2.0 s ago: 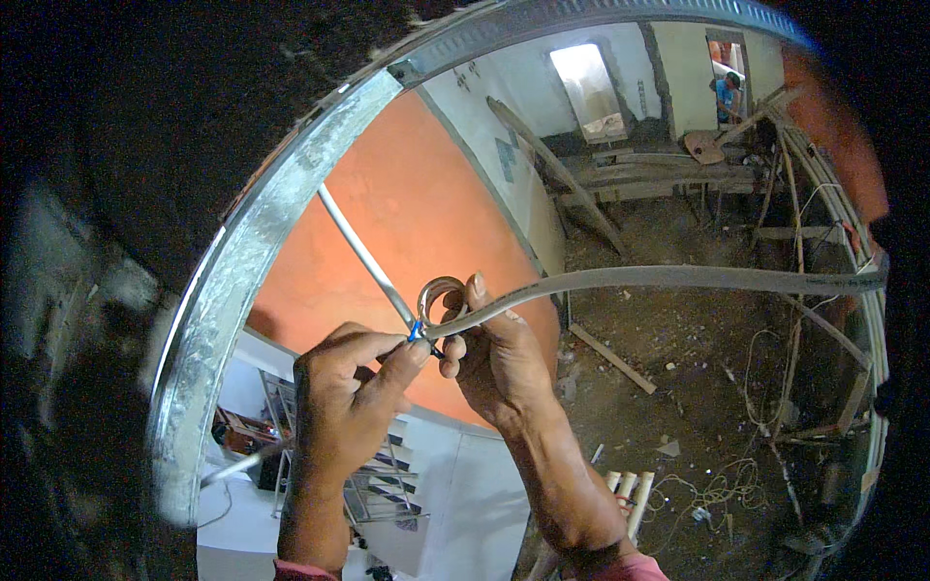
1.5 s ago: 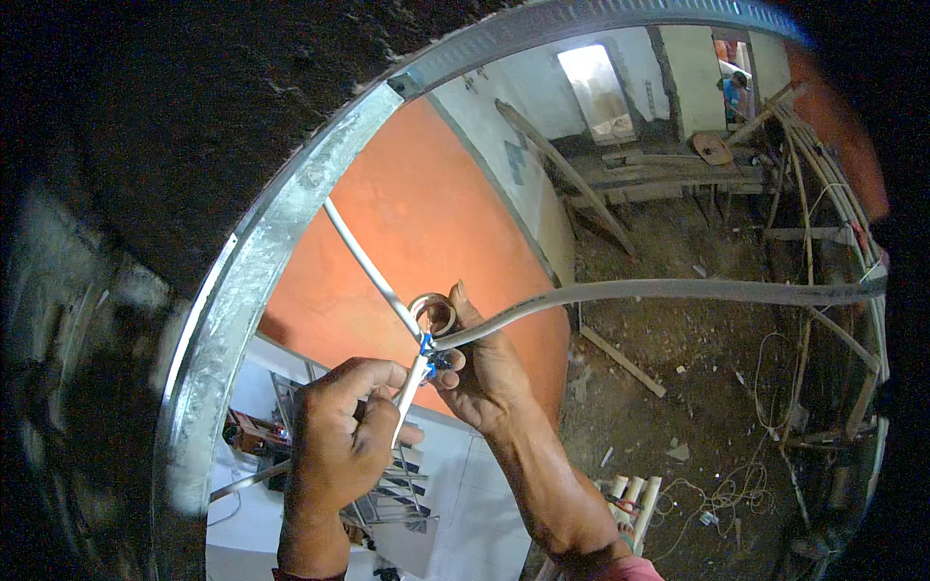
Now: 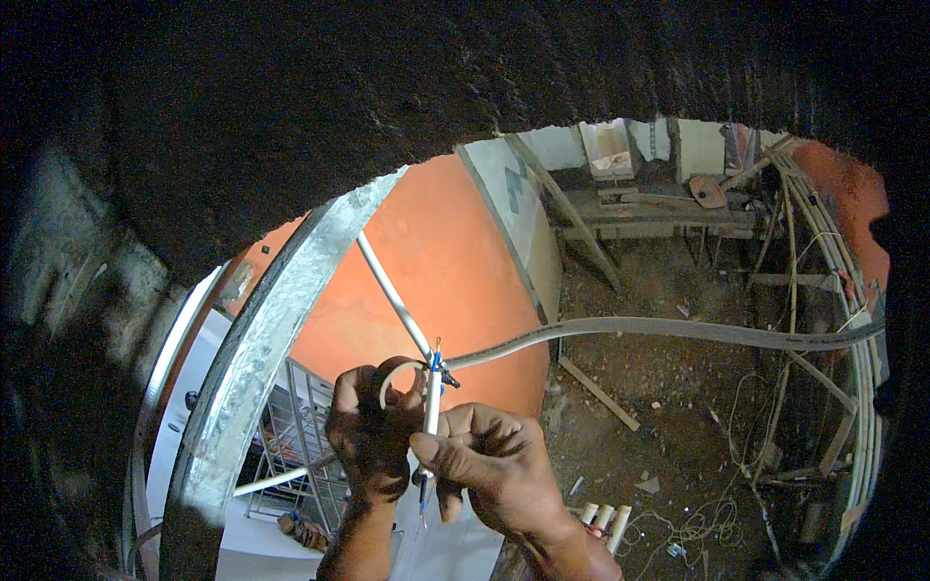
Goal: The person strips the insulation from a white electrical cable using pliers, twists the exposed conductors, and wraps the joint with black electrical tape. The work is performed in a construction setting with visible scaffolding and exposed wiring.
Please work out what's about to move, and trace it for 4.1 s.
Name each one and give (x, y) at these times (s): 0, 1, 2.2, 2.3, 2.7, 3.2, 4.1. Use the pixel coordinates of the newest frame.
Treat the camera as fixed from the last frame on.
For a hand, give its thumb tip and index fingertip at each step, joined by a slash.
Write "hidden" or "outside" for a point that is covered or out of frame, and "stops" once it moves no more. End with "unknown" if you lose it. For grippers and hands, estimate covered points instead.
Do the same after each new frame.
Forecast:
roll of black electrical tape: (401, 383) (469, 367) (529, 371) (529, 370) (505, 396) (470, 429) (460, 371)
white spliced cable with stripped ends: (432, 415) (427, 343) (440, 364) (443, 364) (469, 372) (451, 374) (461, 355)
left hand: (415, 392)/(391, 376) (422, 386)/(419, 358) (467, 391)/(457, 364) (466, 392)/(458, 362) (478, 398)/(486, 366) (469, 399)/(476, 374) (481, 371)/(471, 352)
right hand: (417, 443)/(417, 449) (477, 363)/(478, 356) (534, 376)/(547, 359) (523, 369)/(537, 354) (481, 376)/(492, 357) (486, 435)/(480, 406) (398, 490)/(391, 445)

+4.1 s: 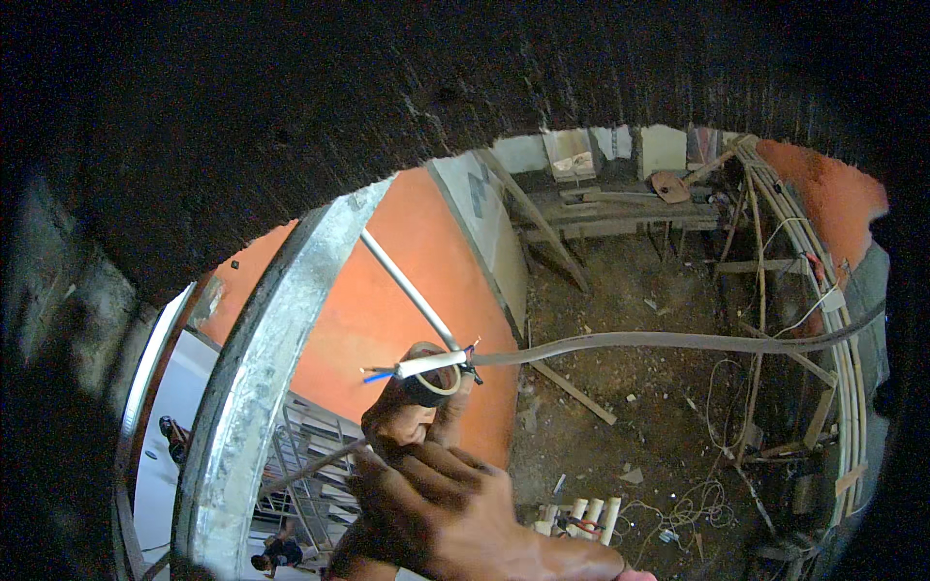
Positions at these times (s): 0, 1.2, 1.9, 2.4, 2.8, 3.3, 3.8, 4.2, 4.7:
roll of black electrical tape: (432, 379) hidden (484, 381) (493, 393) (502, 405) (476, 436) (468, 435) (479, 422) (488, 388)
white spliced cable with stripped ends: (432, 363) (376, 383) (398, 386) (412, 405) (419, 407) (433, 395) stops
left hand: (453, 378)/(441, 360) (413, 372)/(433, 402) (446, 409)/(442, 404) (456, 410)/(456, 404) (466, 412)/(458, 390) (445, 406)/(457, 389) (474, 393)/(468, 393) (475, 387)/(459, 395) (468, 384)/(461, 378)
right hand: (382, 501)/(370, 457) (443, 401)/(441, 390) (458, 408)/(448, 394) (481, 406)/(479, 408) (503, 417)/(494, 405) (454, 450)/(490, 387) (454, 449)/(482, 409) (471, 445)/(470, 432) (473, 409)/(475, 392)

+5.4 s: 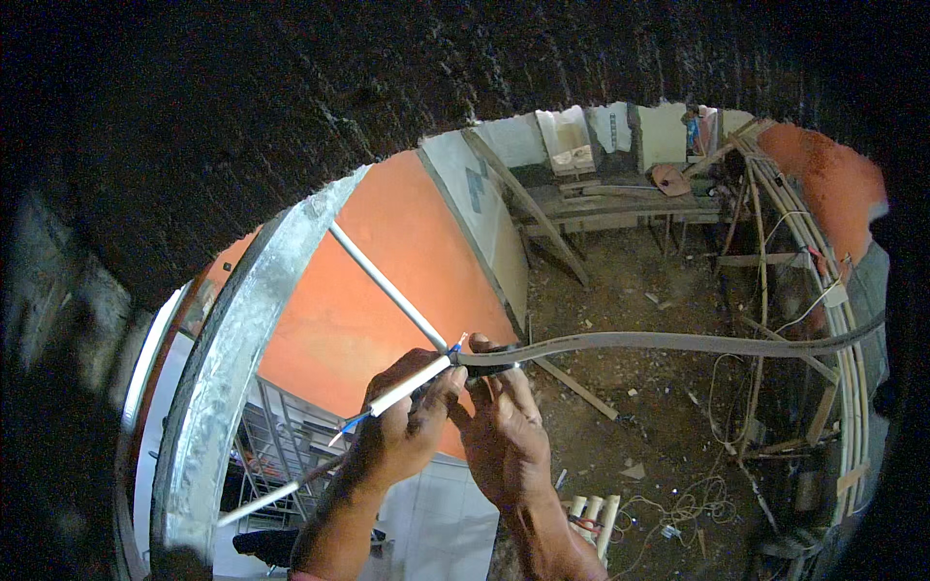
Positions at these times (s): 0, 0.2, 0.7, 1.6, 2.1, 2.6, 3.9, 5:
roll of black electrical tape: (491, 365) (494, 380) (462, 428) (416, 425) (404, 442) (429, 404) hidden (484, 400)
white spliced cable with stripped ends: (411, 385) (415, 377) (417, 377) (398, 388) (388, 393) (385, 394) (394, 385) (405, 385)
left hand: (454, 373)/(455, 372) (455, 370)/(456, 375) (457, 368)/(453, 375) (434, 434)/(430, 393) (438, 420)/(427, 402) (428, 411)/(421, 402) (411, 402)/(403, 384) (431, 383)/(428, 379)
right hand: (501, 405)/(484, 347) (512, 411)/(481, 364) (483, 424)/(451, 429) (414, 468)/(416, 465) (397, 479)/(400, 455) (422, 461)/(420, 442) (461, 401)/(460, 390) (458, 418)/(442, 411)

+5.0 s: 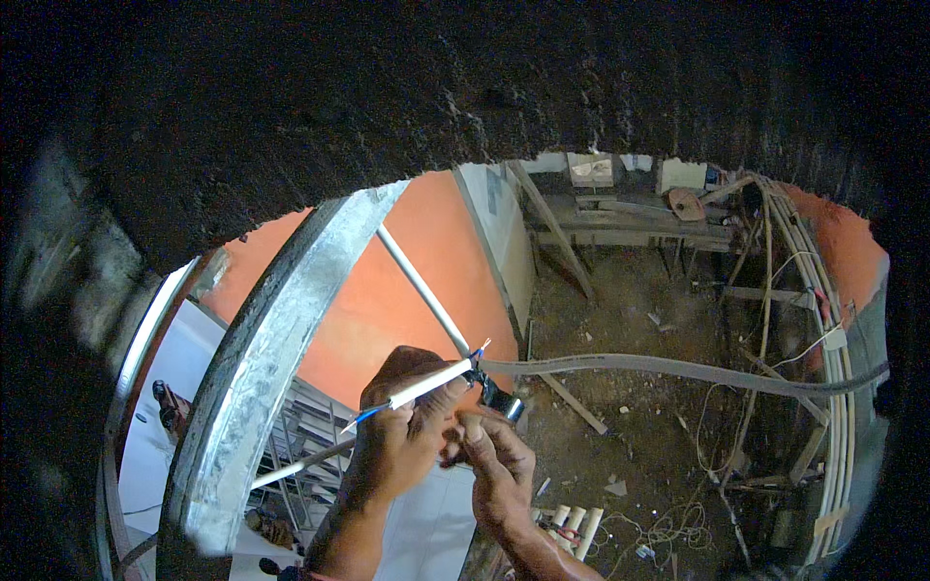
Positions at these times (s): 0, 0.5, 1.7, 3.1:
roll of black electrical tape: (503, 405) (512, 384) (496, 395) hidden
white spliced cable with stripped ends: (430, 383) (437, 374) (428, 383) (493, 396)
left hand: (458, 384)/(454, 379) (483, 372)/(469, 335) (462, 370)/(454, 337) (473, 377)/(479, 368)
right hand: (476, 421)/(458, 412) (481, 389)/(452, 406) (472, 434)/(460, 434) (504, 399)/(510, 381)

